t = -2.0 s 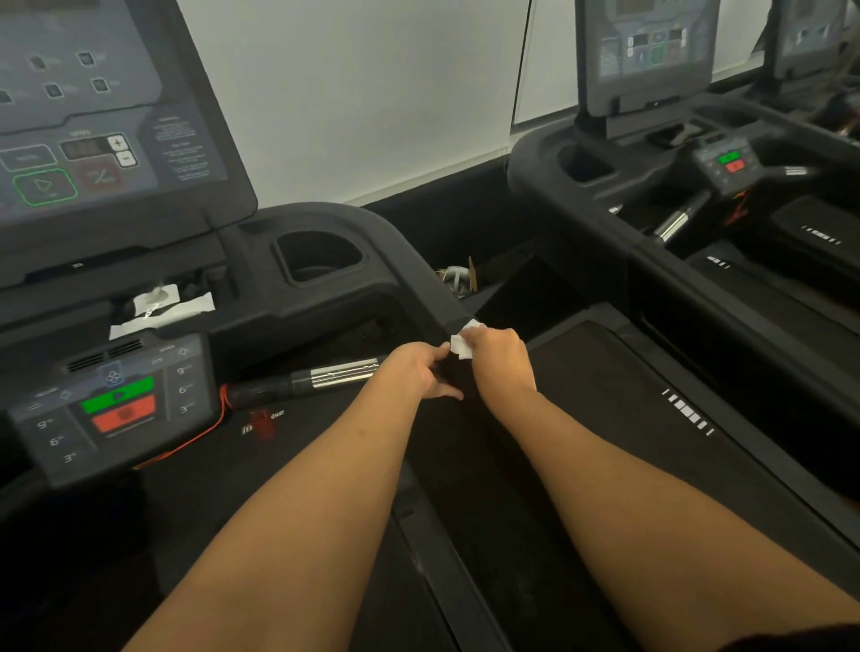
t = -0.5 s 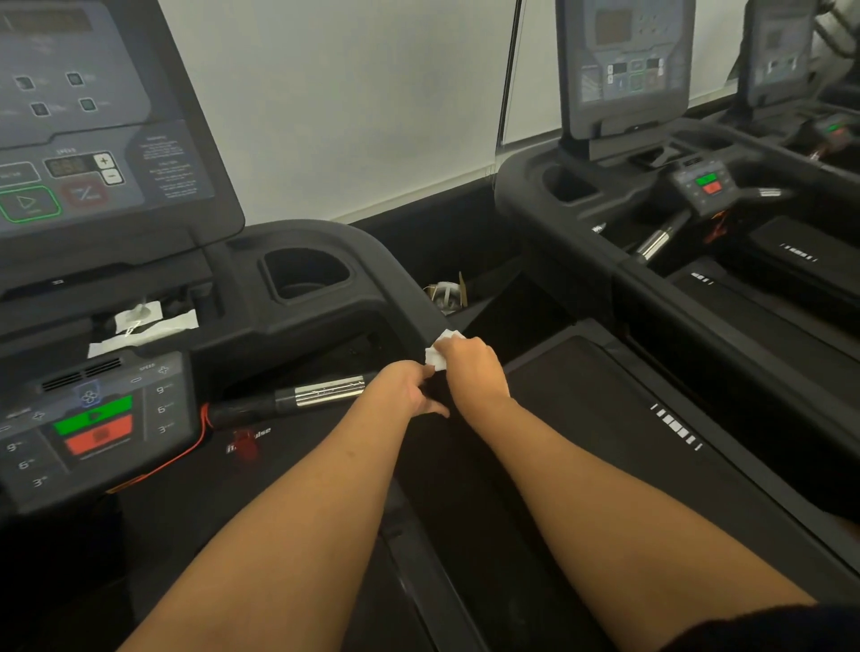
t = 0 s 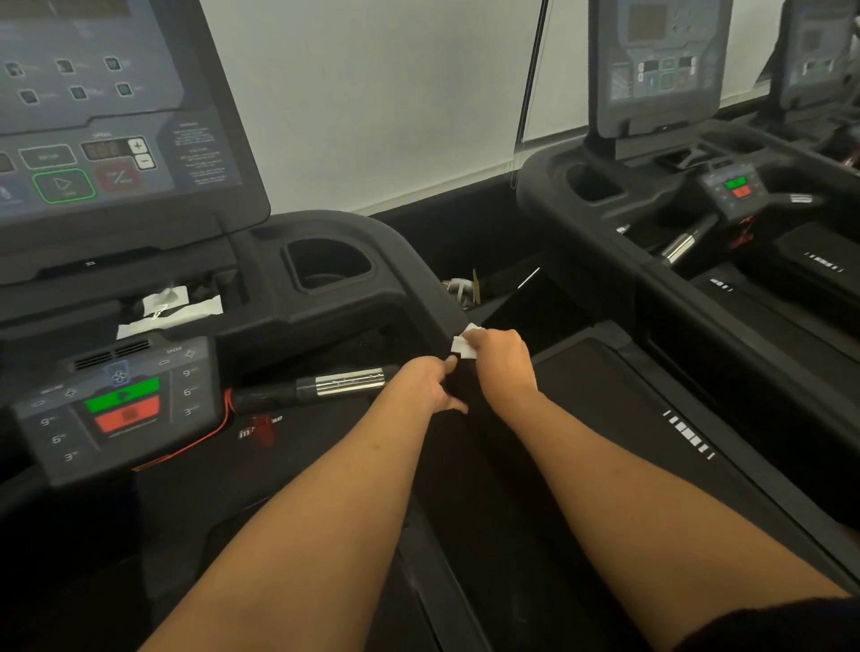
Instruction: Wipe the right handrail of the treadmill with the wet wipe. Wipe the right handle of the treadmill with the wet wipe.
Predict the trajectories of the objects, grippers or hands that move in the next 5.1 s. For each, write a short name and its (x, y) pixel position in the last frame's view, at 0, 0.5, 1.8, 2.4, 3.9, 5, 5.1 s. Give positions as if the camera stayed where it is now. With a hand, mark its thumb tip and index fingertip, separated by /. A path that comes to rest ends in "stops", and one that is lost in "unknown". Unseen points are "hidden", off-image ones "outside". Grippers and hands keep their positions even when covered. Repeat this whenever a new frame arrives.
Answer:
white wet wipe: (465, 341) (471, 370) (547, 464) (481, 376) (411, 369) (406, 373) (403, 371)
right hand: (471, 366)/(464, 339) (488, 384)/(467, 374) (556, 483)/(542, 462) (488, 390)/(475, 376) (427, 395)/(413, 357) (417, 380)/(407, 359) (413, 377)/(406, 370)

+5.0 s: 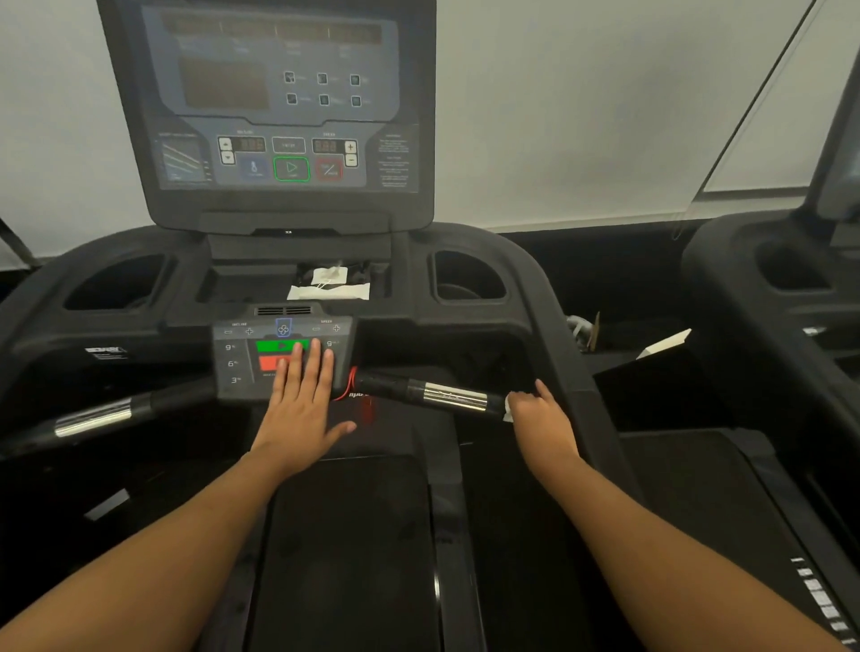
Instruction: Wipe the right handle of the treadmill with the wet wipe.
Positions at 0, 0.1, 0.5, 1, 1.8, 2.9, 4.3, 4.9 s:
white wet wipe: (509, 409) (507, 405) (505, 407) (501, 408) hidden (496, 405) (475, 401) (469, 402)
left hand: (353, 422)/(323, 353) (355, 426)/(322, 354) (360, 432)/(321, 349) (360, 440)/(319, 349) (365, 441)/(317, 349) (367, 438)/(316, 349) (365, 446)/(318, 351) (357, 449)/(323, 350)
right hand: (519, 420)/(514, 395) (516, 416)/(510, 406) (516, 418)/(511, 400) (505, 424)/(506, 404) (510, 417)/(506, 401) (503, 415)/(496, 401) (481, 424)/(478, 394) (479, 418)/(472, 402)

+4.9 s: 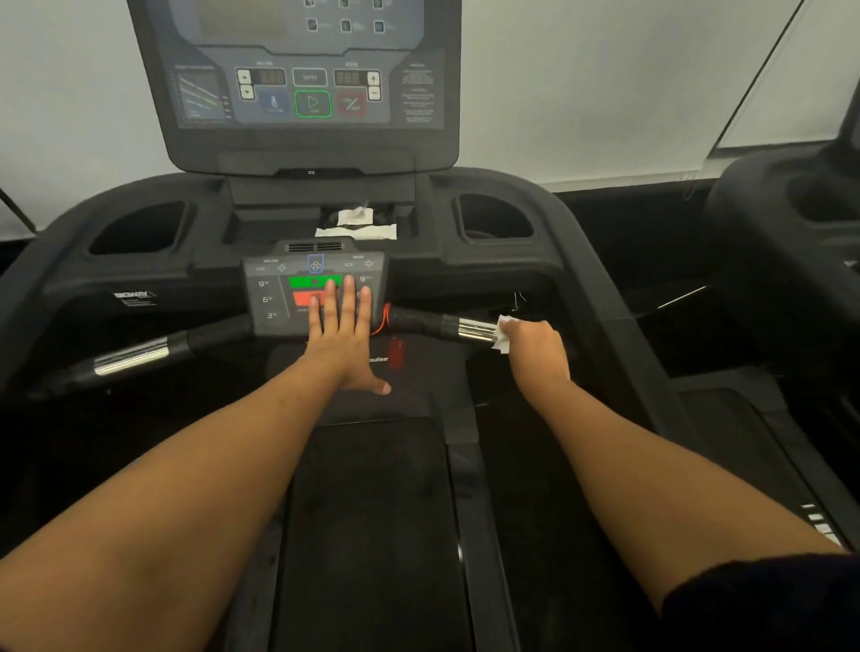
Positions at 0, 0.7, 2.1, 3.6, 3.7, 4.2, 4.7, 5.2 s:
white wet wipe: (504, 335) (511, 332) (499, 328) (478, 329) stops
left hand: (394, 383)/(356, 284) (397, 331)/(395, 304) stops
right hand: (515, 350)/(507, 335) (512, 352)/(503, 330) (499, 353)/(494, 333) (490, 343)/(484, 331) (491, 348)/(486, 333) (491, 339)/(484, 326) (483, 345)/(477, 323) (486, 349)/(472, 326)

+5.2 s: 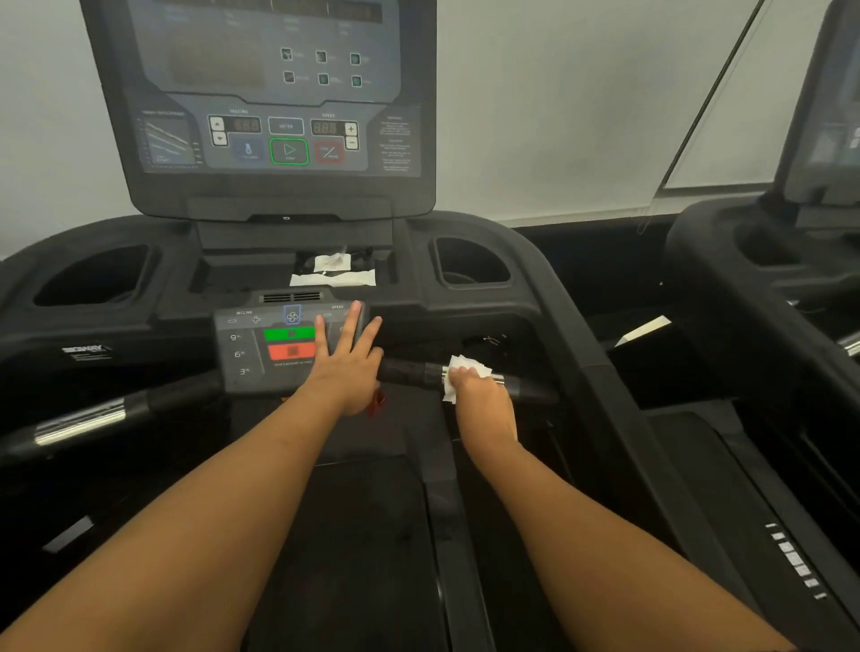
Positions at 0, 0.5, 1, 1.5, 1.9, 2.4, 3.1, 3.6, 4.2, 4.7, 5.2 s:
white wet wipe: (462, 374) (452, 371) (443, 370) (439, 371) (434, 369) (420, 370) (419, 373) (408, 373) (414, 368) (411, 371) (408, 354)
left hand: (377, 376)/(377, 350) (376, 376)/(377, 350) (374, 376)/(377, 351) (374, 376)/(377, 352) (368, 377)/(378, 352) (368, 376)/(376, 351) (372, 375)/(375, 353) (369, 377)/(376, 351) (369, 375)/(376, 350) (384, 387)/(379, 354) (403, 315)/(405, 344)
right hand: (471, 399)/(456, 375) (460, 396)/(449, 369) (446, 386)/(437, 364) (442, 400)/(430, 359) (436, 390)/(431, 363) (432, 380)/(426, 370) (441, 393)/(432, 373) (424, 386)/(418, 361) (422, 389)/(412, 359) (425, 381)/(416, 364) (421, 355)/(400, 340)

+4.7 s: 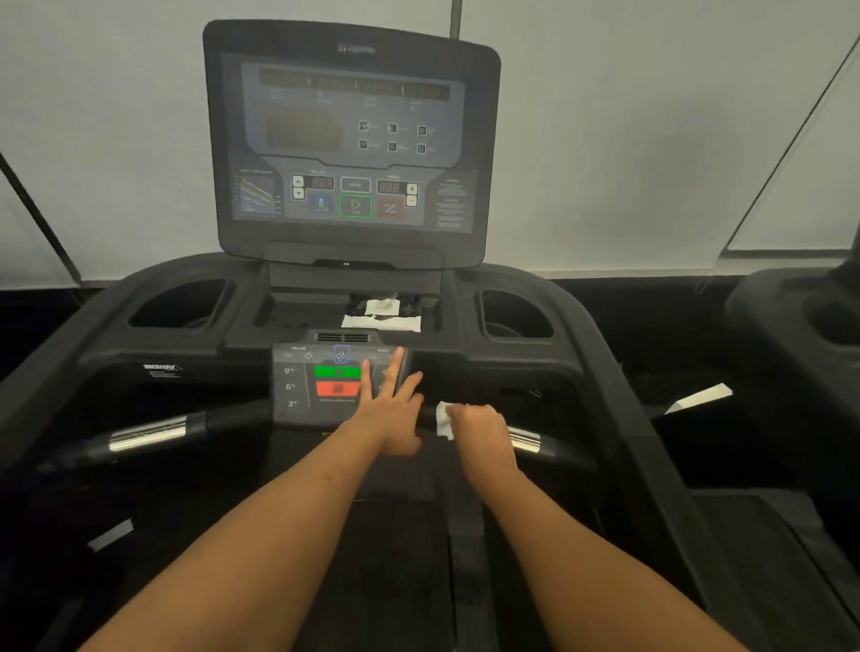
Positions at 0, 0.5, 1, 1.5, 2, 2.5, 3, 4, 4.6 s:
white wet wipe: (446, 419) (446, 405) (434, 381) (444, 388) (453, 410) (456, 413) (439, 434) (441, 417) (436, 408)
left hand: (418, 433)/(417, 398) (444, 365)/(443, 393) (420, 363)/(424, 366) (435, 376)/(444, 378) (439, 401)/(439, 403) (443, 376)/(446, 402) (444, 403)/(444, 394) (410, 412)/(395, 362) (415, 432)/(396, 366)
right hand: (460, 431)/(452, 413) (458, 408)/(439, 390) (455, 392)/(452, 389) (454, 383)/(441, 390) (461, 397)/(456, 410) (461, 402)/(451, 407) (458, 411)/(457, 400) (449, 442)/(446, 407) (446, 426)/(441, 419)

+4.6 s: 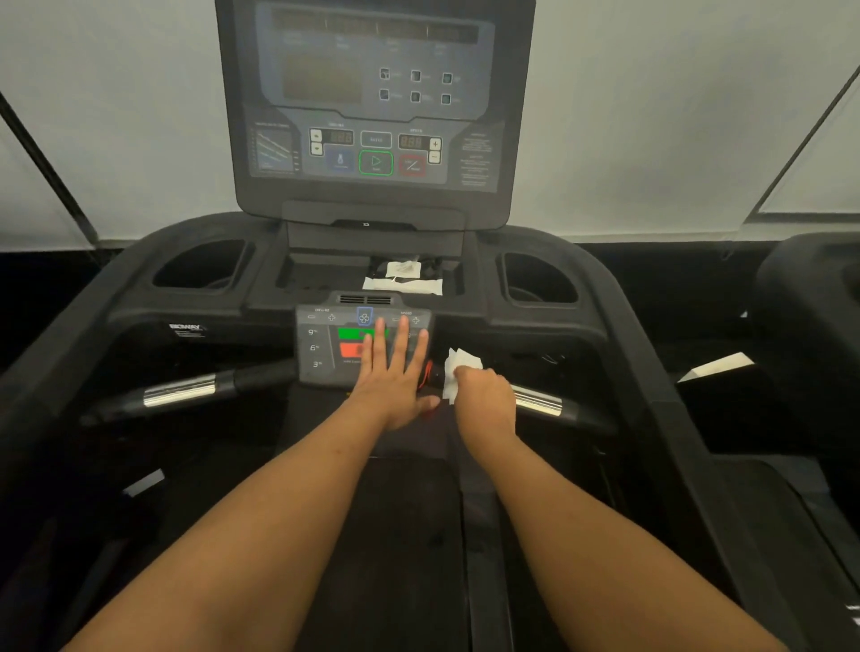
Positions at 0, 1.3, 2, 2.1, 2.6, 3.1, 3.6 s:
white wet wipe: (460, 371) (437, 377) (427, 386) (430, 384) (434, 381) (438, 379) (467, 386)
left hand: (438, 394)/(419, 328) (432, 394)/(420, 329) (435, 408)/(419, 329) (435, 413)/(419, 329) (436, 430)/(420, 331) (425, 434)/(419, 330) (426, 436)/(418, 329)
right hand: (469, 389)/(464, 381) (432, 404)/(437, 382) (436, 397)/(435, 370) (439, 401)/(437, 369) (425, 406)/(439, 357) (428, 427)/(451, 355) (453, 426)/(483, 362)

